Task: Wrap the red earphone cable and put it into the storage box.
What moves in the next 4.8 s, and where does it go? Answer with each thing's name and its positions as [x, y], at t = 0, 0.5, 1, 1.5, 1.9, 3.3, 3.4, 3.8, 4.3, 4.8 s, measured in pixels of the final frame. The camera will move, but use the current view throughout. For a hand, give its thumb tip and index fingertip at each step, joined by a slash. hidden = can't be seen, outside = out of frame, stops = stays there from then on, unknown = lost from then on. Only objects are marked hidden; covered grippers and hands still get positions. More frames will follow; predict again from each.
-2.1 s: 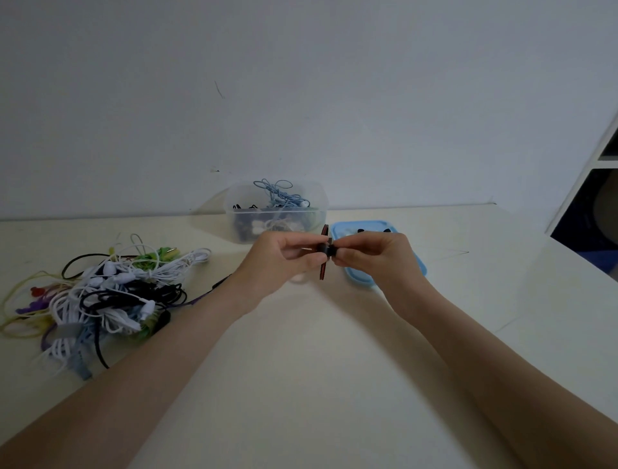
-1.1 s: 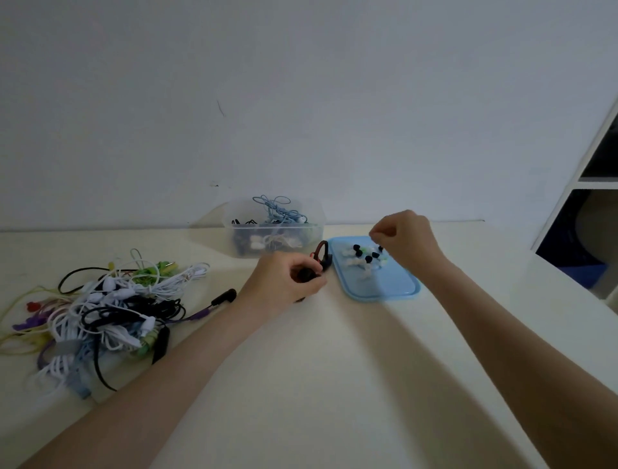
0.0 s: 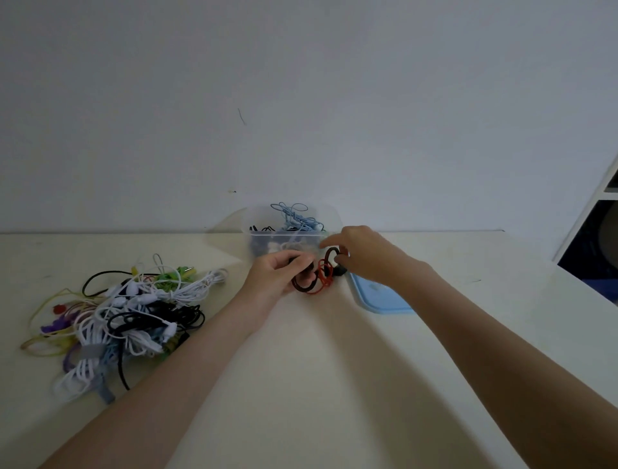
red and black ear-hook earphones: [320, 272] [322, 270] [326, 295] [327, 294] [329, 295] [328, 298] [328, 298] [326, 299] [315, 297] [302, 302]
left hand: [312, 257]/[318, 260] [293, 235]/[309, 246] [332, 262]/[337, 248] [332, 262]/[336, 247] [334, 270]/[340, 247] [339, 276]/[347, 250] [338, 274]/[345, 249] [336, 278]/[342, 251] [321, 278]/[326, 258] [305, 273]/[294, 264]
right hand: [337, 253]/[318, 242] [354, 260]/[351, 252] [350, 281]/[344, 274] [351, 271]/[344, 269] [354, 268]/[346, 261] [354, 274]/[344, 264] [357, 271]/[348, 264] [350, 274]/[345, 274] [341, 278]/[332, 272] [296, 311]/[307, 296]

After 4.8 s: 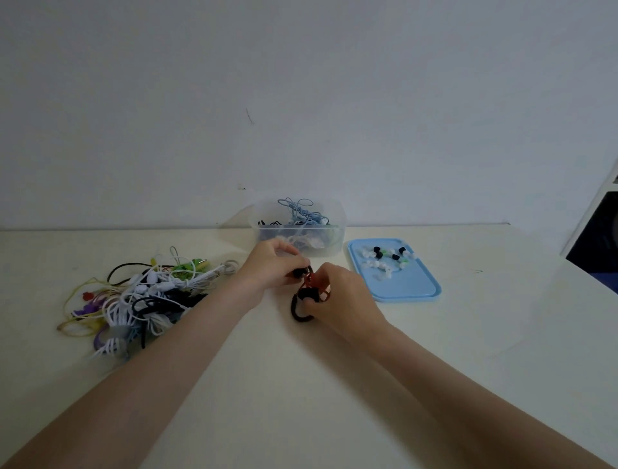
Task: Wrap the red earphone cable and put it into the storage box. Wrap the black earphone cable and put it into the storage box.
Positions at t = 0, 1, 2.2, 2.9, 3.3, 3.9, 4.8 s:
red and black ear-hook earphones: [307, 290] [276, 217] stops
black wired earphones: [166, 304] [166, 304] [245, 293] [331, 191] [357, 274] [342, 282] [345, 283]
black silicone ear tip: hidden hidden hidden hidden hidden [376, 251] [350, 254]
left hand: [310, 263]/[300, 255] [262, 215]/[267, 208] [266, 298]/[263, 256] [340, 222]/[343, 220] [327, 263]/[327, 257] [348, 249]/[353, 243] [342, 252]/[349, 243]
right hand: [302, 298]/[312, 285] [278, 203]/[279, 199] [259, 296]/[251, 286] [331, 182]/[324, 188] [343, 267]/[355, 273] [382, 252]/[376, 252] [353, 259]/[353, 253]

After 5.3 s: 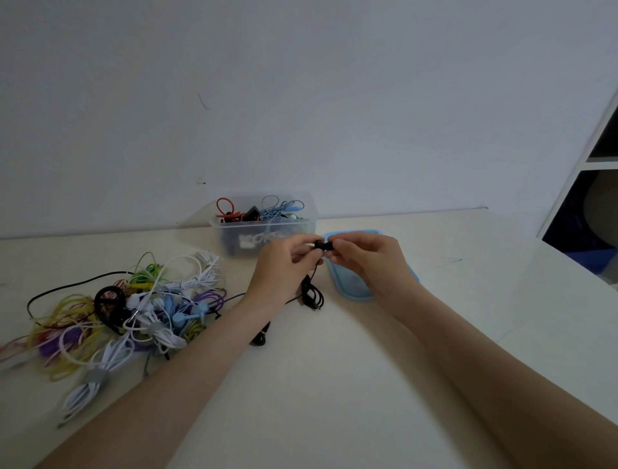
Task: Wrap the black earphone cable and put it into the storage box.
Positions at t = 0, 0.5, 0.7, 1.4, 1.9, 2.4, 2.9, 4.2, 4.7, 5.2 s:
black silicone ear tip: hidden hidden hidden hidden hidden hidden [353, 243] [307, 267] [337, 260] [326, 265]
left hand: [318, 251]/[327, 239] [320, 250]/[327, 235] [322, 251]/[329, 231] [323, 253]/[328, 233] [324, 253]/[327, 236] [329, 255]/[331, 227] [333, 271]/[334, 252] [281, 328]/[281, 324] [318, 253]/[331, 255] [317, 270]/[319, 264]
right hand: [336, 245]/[328, 244] [335, 247]/[327, 244] [337, 247]/[326, 245] [336, 248]/[327, 244] [338, 247]/[328, 243] [339, 246]/[327, 240] [359, 226]/[351, 226] [314, 279]/[308, 279] [343, 260]/[336, 257] [333, 264]/[327, 258]

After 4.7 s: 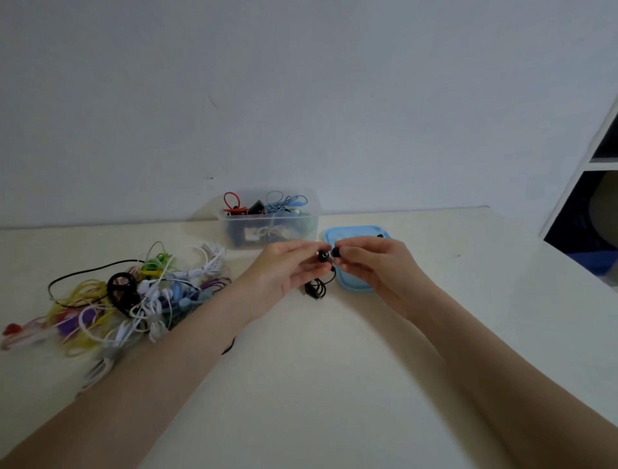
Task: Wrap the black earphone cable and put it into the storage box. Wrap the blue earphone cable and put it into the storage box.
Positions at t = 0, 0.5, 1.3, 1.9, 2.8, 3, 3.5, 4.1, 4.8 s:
black wired earphones: [316, 283] [313, 283] [313, 284] [313, 285] [301, 271] [304, 270] [283, 151] [275, 200] [275, 200]
light blue wired earphones: [182, 296] [182, 296] [182, 296] [182, 296] [182, 296] [182, 296] [182, 296] [182, 296] [171, 307]
black silicone ear tip: [336, 252] [326, 257] [329, 258] [328, 259] [291, 245] hidden hidden hidden hidden
left hand: [318, 246]/[331, 247] [318, 261]/[319, 256] [320, 266]/[324, 253] [320, 265]/[325, 255] [287, 245]/[294, 238] [290, 256]/[293, 252] [266, 152]/[267, 149] [246, 182]/[251, 185] [198, 258]/[227, 254]
right hand: [342, 252]/[336, 249] [333, 256]/[327, 250] [336, 259]/[329, 254] [335, 259]/[328, 254] [300, 283]/[312, 267] [318, 272]/[310, 263] [303, 149]/[293, 143] [292, 177]/[281, 178] [213, 300]/[188, 292]

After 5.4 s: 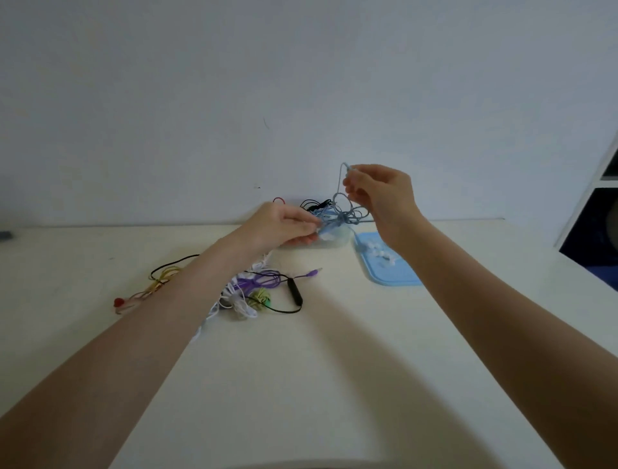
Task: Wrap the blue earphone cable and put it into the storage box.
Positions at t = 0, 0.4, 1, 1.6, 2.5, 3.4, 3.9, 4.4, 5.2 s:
light blue wired earphones: [335, 217] [348, 243] [359, 260] [358, 255] [355, 260] stops
white silicone ear tip: hidden hidden hidden hidden [373, 246] [373, 252] [373, 249] [371, 248] [362, 252]
left hand: [315, 227]/[321, 224] [326, 236]/[336, 239] [376, 244]/[369, 240] [370, 256]/[374, 249] [370, 254]/[370, 244] [370, 258]/[373, 249] [369, 258]/[372, 246] [369, 254]/[377, 235] [365, 256]/[365, 243]
right hand: [351, 175]/[346, 172] [373, 211]/[369, 210] [367, 253]/[367, 244] [398, 259]/[389, 259] [377, 246]/[372, 243] [378, 252]/[375, 249] [378, 250]/[372, 247] [411, 232]/[406, 234] [395, 245]/[388, 243]

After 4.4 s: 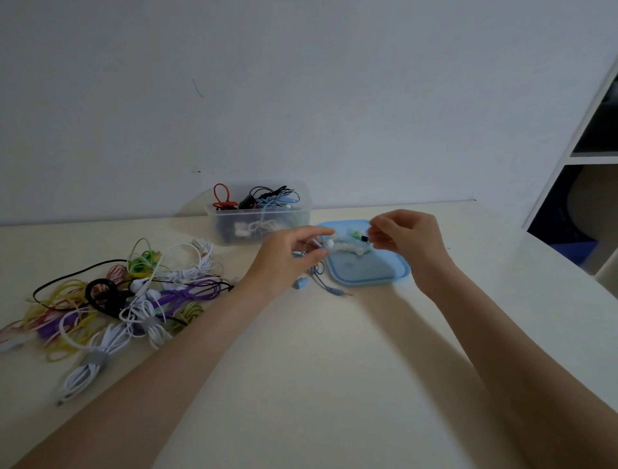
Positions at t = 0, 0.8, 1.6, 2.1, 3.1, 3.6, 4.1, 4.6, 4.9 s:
light blue wired earphones: [313, 267] [312, 267] [301, 265] [300, 257] [306, 267] stops
left hand: [328, 251]/[336, 228] [323, 254]/[323, 238] [295, 273]/[301, 267] [293, 232]/[294, 224] [316, 242]/[318, 237] [318, 241]/[322, 235] [315, 242]/[321, 238] [317, 244]/[320, 236] [316, 247]/[321, 238]
right hand: [376, 222]/[370, 225] [359, 237]/[351, 235] [324, 256]/[323, 254] [318, 256]/[319, 251] [328, 245]/[320, 239] [331, 244]/[323, 238] [328, 245]/[322, 239] [327, 247]/[324, 243] [329, 246]/[322, 245]

